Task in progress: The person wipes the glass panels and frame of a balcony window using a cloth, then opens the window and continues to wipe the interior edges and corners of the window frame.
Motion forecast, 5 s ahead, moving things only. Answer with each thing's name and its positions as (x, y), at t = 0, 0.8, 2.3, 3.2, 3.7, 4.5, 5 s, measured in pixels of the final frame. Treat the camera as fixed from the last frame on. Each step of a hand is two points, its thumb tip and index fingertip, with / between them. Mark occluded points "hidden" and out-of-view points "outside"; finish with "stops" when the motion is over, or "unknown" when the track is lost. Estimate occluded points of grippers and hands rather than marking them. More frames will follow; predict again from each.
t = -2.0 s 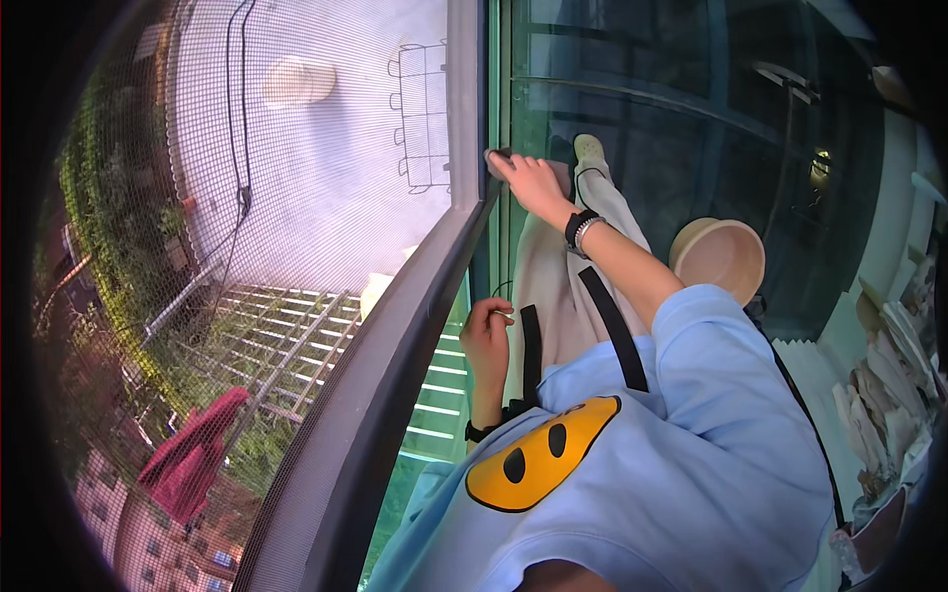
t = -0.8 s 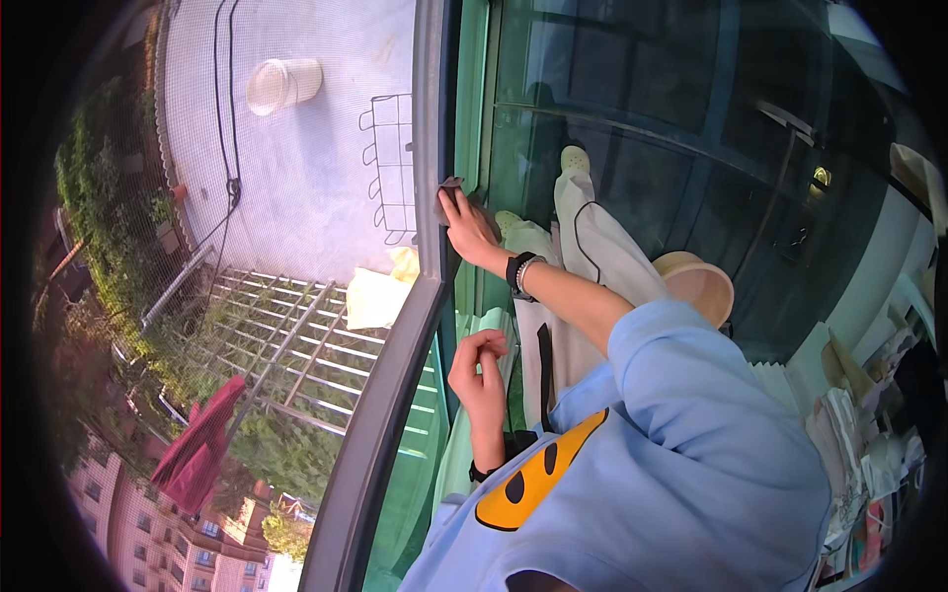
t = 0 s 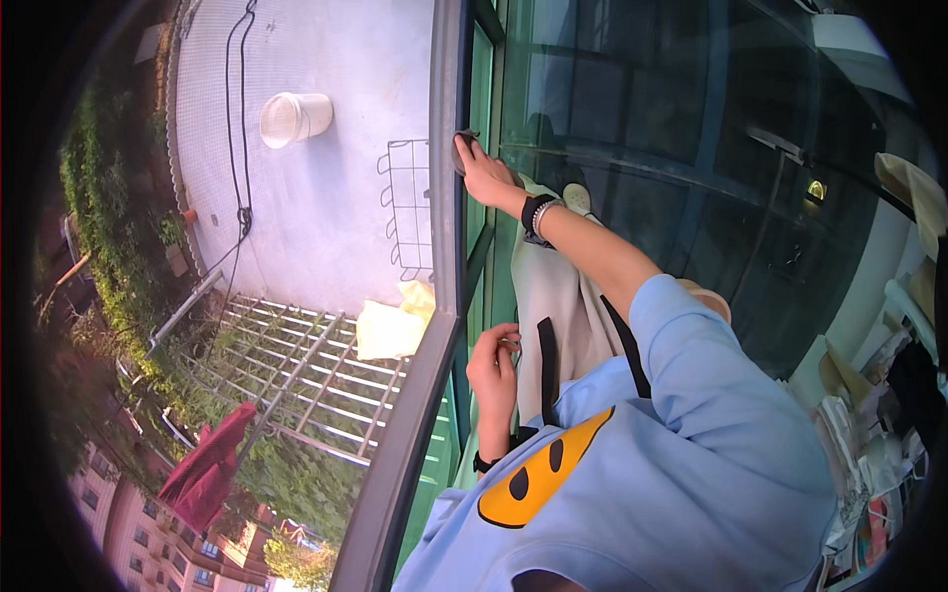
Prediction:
gray-brown cleaning cloth: (465, 148) (470, 50) outside outside outside hidden outside
framed sliding mesh window screen: (267, 281) (267, 281) (267, 281) (267, 281) (128, 375) hidden hidden
left hand: (501, 347)/(511, 328) (462, 313)/(474, 289) (520, 218)/(530, 191) (376, 334)/(354, 321) (383, 491)/(401, 523) (332, 408)/(331, 450) (355, 83)/(174, 174)
right hand: (473, 172)/(458, 134) (470, 71)/(462, 39) outside outside outside unknown

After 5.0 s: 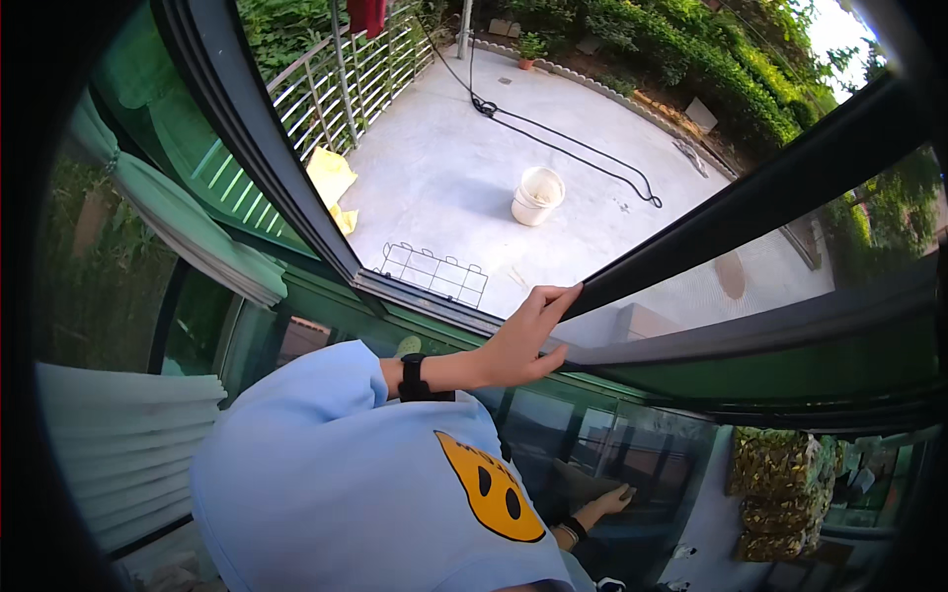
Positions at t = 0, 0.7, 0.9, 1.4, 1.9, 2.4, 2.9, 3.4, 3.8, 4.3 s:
gray-brown cleaning cloth: (588, 488) (562, 483) (552, 476) (527, 412) (484, 328) (493, 333) (509, 313) (603, 323) (749, 335) (752, 321)
framed sliding mesh window screen: (800, 259) (837, 352) (832, 345) (805, 303) stops
left hand: (560, 347)/(579, 286) (623, 402)/(668, 380) (618, 400)/(661, 381) (484, 361)/(499, 355) (462, 330)/(485, 316) (476, 323)/(483, 313) (510, 295)/(514, 290) (602, 305)/(608, 306) (731, 336)/(774, 292) (728, 366)/(760, 300)
right hand: (629, 485)/(632, 490) (598, 472)/(602, 483) (590, 464)/(595, 473) (564, 387)/(577, 390) (499, 307)/(522, 302) (490, 322)/(527, 323) (504, 319)/(521, 335) (545, 370)/(573, 369) (589, 415)/(603, 413) (610, 415)/(622, 411)

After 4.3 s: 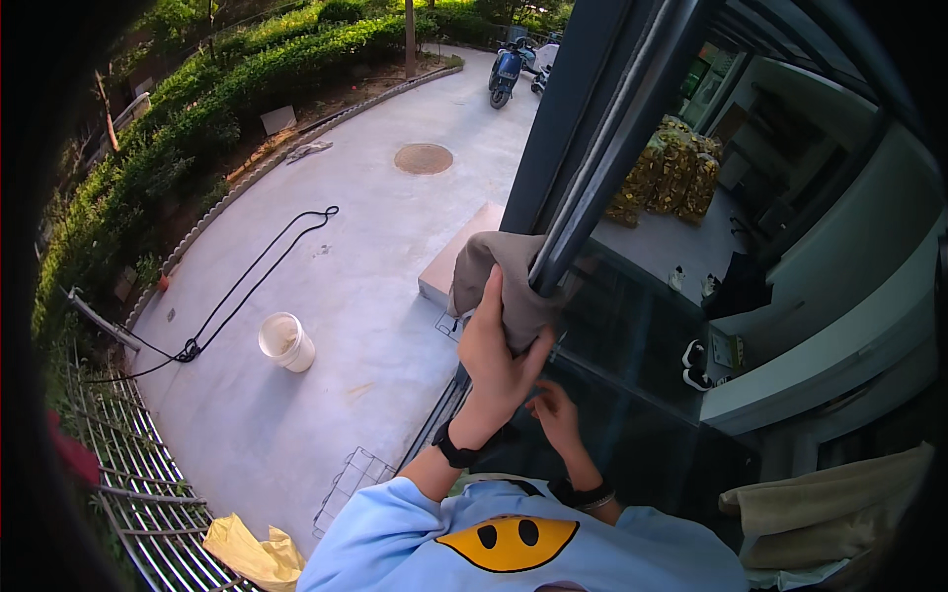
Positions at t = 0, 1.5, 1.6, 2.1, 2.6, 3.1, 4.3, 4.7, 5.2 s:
gray-brown cleaning cloth: (508, 278) (500, 257) (504, 259) (471, 325) (458, 367) (459, 393) (511, 290) (560, 176) (568, 195)
left hand: (545, 321)/(490, 267) (537, 315)/(467, 267) (537, 317)/(475, 264) (497, 356)/(459, 341) (479, 396)/(455, 372) (464, 418)/(453, 394) (531, 286)/(469, 211) (571, 158)/(505, 17) (583, 199)/(528, 30)
right hand: (535, 398)/(534, 383) (521, 390)/(516, 385) (522, 390)/(516, 386) (525, 399)/(521, 394) (504, 415)/(504, 410) (494, 423)/(493, 419) (507, 398)/(496, 400) (487, 403)/(476, 409) (503, 411)/(495, 414)

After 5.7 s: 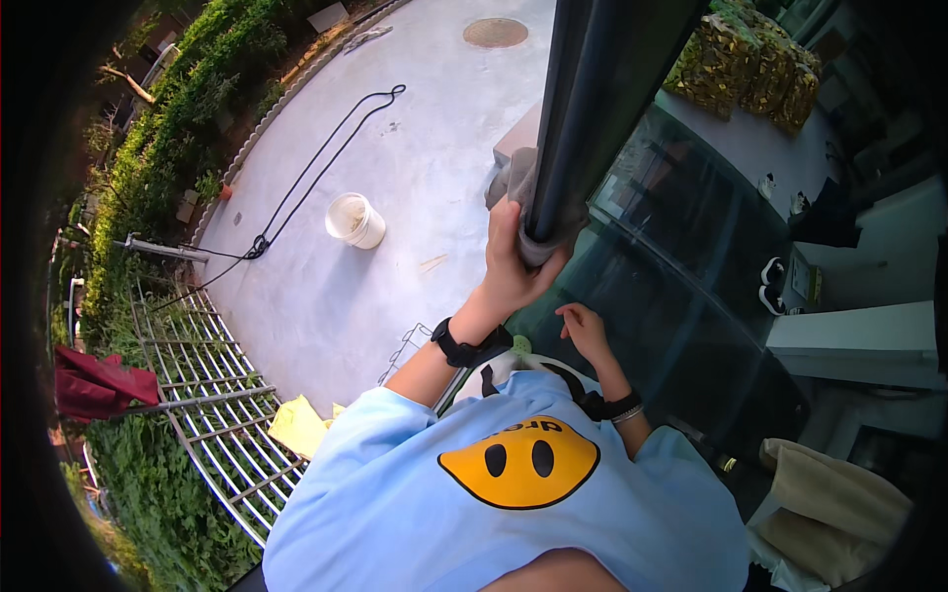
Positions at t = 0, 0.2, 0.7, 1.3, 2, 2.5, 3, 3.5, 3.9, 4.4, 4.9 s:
gray-brown cleaning cloth: (524, 200) (533, 217) (533, 265) (519, 297) (485, 227) (520, 146) (572, 20) (581, 134) (556, 152) (634, 24) (637, 37)
left hand: (561, 244)/(505, 201) (559, 264)/(517, 231) (548, 302)/(530, 269) (519, 313)/(514, 294) (482, 245)/(468, 209) (521, 195)/(520, 147) (612, 67)/(618, 6) (578, 175)/(594, 140) (557, 188)/(553, 158) (642, 98)/(644, 54) (653, 98)/(655, 45)
right hand: (565, 311)/(559, 313) (559, 319)/(554, 319) (577, 361)/(571, 360) (574, 364)/(570, 363) (575, 344)/(572, 344) (577, 344)/(573, 343) (577, 331)/(572, 330) (570, 324)/(568, 324) (560, 324)/(559, 323) (558, 333)/(559, 329) (574, 342)/(576, 341)

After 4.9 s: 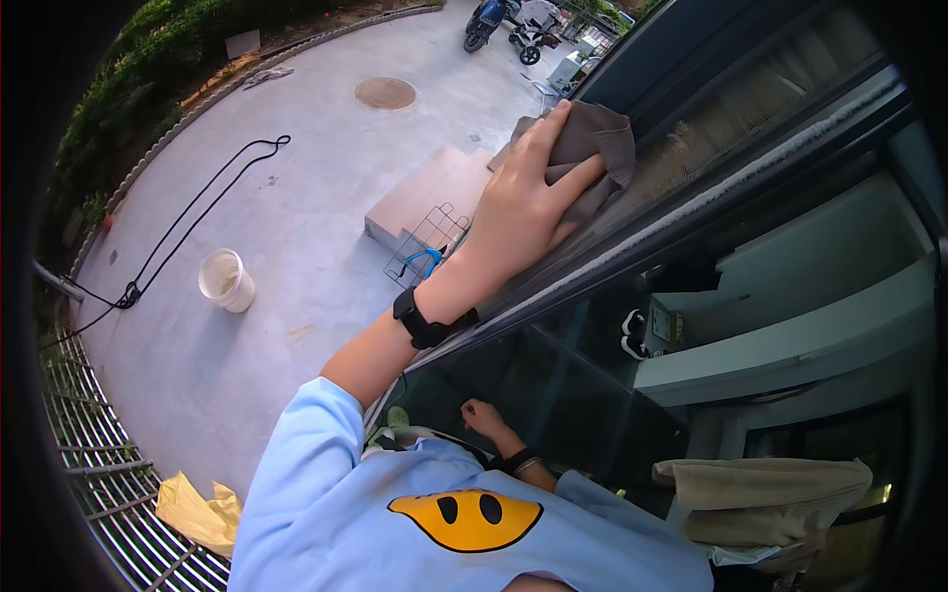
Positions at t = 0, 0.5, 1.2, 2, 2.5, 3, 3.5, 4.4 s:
gray-brown cleaning cloth: (582, 155) (532, 203) (470, 276) (419, 246) (563, 115) (481, 206) (355, 314) (344, 467)
left hand: (580, 207)/(597, 167) (531, 245)/(538, 221) (468, 296)/(468, 286) (423, 276)/(416, 259) (564, 173)/(556, 142) (479, 241)/(482, 214) (320, 272)/(350, 266) (308, 452)/(320, 442)
right hand: (461, 409)/(462, 409) (459, 415)/(459, 416) (471, 431)/(469, 432) (472, 422)/(471, 422) (467, 404)/(467, 404) (472, 403)/(471, 403) (457, 375)/(455, 370) (444, 353)/(445, 341)

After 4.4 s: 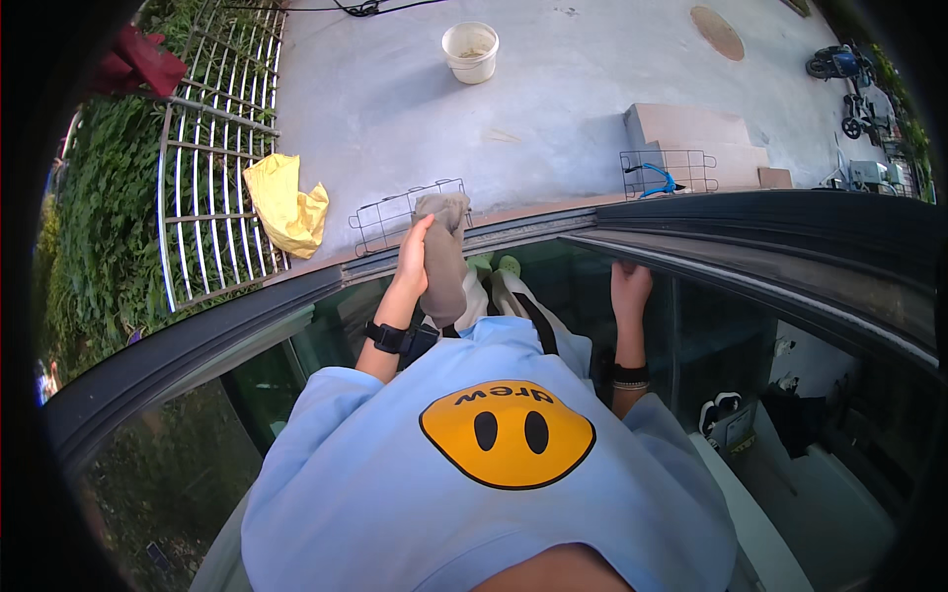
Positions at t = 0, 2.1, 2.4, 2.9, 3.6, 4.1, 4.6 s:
gray-brown cleaning cloth: (444, 255) (89, 367) (189, 309) (74, 394) (83, 353) (172, 311) (74, 398)
left hand: (429, 217)/(447, 219) (300, 407)/(296, 391) (302, 398)/(297, 381) (307, 402)/(302, 385) (308, 421)/(300, 407) (315, 420)/(306, 409) (328, 421)/(320, 408)
right hand: (615, 258)/(625, 251) (135, 395)/(87, 382) (211, 346)/(175, 317) (108, 410)/(63, 394) (108, 380)/(66, 340) (196, 344)/(160, 308) unknown

